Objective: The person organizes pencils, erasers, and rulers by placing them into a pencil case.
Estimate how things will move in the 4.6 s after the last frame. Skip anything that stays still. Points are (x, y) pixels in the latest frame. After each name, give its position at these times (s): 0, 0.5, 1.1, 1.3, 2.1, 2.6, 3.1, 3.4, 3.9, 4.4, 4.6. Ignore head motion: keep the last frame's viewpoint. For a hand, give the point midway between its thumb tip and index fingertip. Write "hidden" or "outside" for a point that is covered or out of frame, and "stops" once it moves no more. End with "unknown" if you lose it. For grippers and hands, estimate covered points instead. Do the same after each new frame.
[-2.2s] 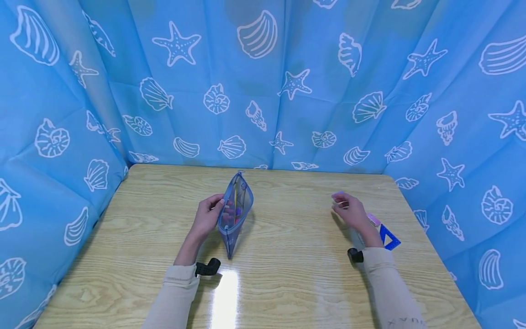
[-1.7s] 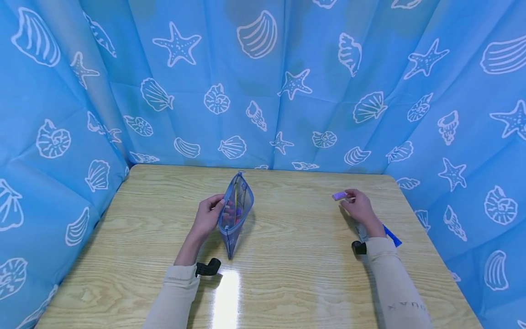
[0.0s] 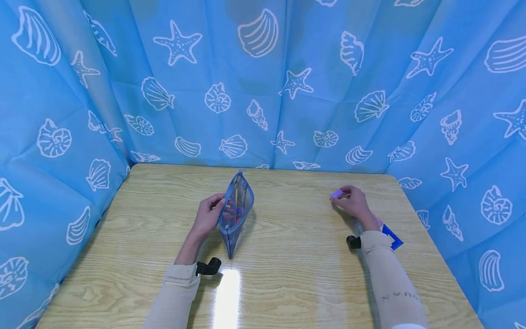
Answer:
purple eraser: (336, 194) (328, 196) (319, 201) (316, 202) (300, 199) (287, 192) (275, 188) (269, 187) (255, 191) (249, 193) (246, 194)
right hand: (337, 194) (330, 195) (320, 201) (318, 203) (303, 199) (290, 193) (278, 189) (272, 189) (259, 191) (252, 193) (251, 194)

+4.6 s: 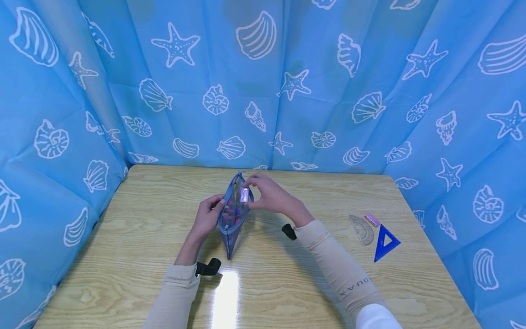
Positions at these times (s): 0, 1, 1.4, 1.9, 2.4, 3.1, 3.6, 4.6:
purple eraser: (244, 195) (241, 214) stops
right hand: (250, 195) (248, 199) (256, 198) (273, 206) (305, 212) (342, 218) (356, 224) (361, 223)

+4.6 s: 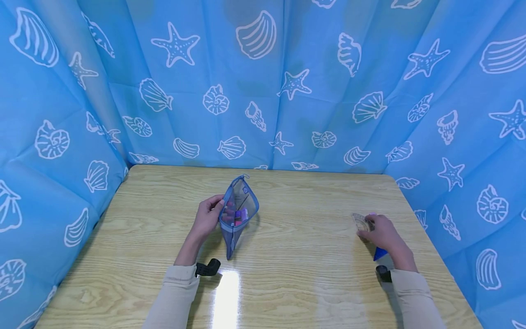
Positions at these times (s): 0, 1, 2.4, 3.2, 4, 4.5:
clear plastic protractor: (360, 223) (357, 224) (349, 235) (323, 227) (303, 220) (292, 216)
right hand: (362, 223) (358, 224) (349, 221) (325, 213) (309, 206) (299, 203)

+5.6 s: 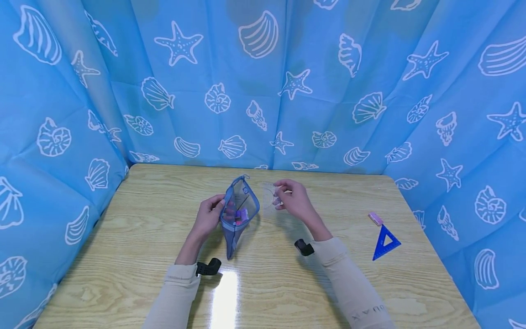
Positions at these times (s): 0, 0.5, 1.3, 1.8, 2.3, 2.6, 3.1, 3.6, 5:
clear plastic protractor: (270, 197) (256, 194) (242, 196) (238, 198) (236, 201) (236, 201) hidden hidden hidden
right hand: (279, 186) (265, 185) (252, 188) (248, 190) (246, 194) (245, 196) (250, 197) (272, 205) (377, 215)

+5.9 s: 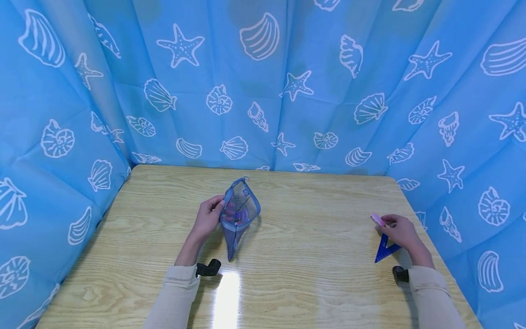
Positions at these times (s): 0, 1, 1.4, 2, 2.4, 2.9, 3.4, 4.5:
pink eraser: (378, 220) (376, 219) (370, 216) (354, 215) (341, 213) (324, 210) (305, 209) (273, 202)
right hand: (379, 221) (378, 220) (372, 215) (356, 215) (344, 212) (327, 209) (309, 208) (277, 202)

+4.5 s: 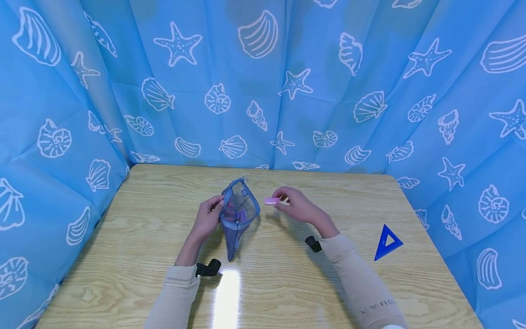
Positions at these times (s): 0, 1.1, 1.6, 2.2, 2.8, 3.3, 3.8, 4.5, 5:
pink eraser: (273, 201) (245, 204) (241, 207) (244, 217) stops
right hand: (276, 201) (251, 202) (248, 206) (253, 204) (290, 210) (330, 218) (362, 229) (389, 236) (387, 238)

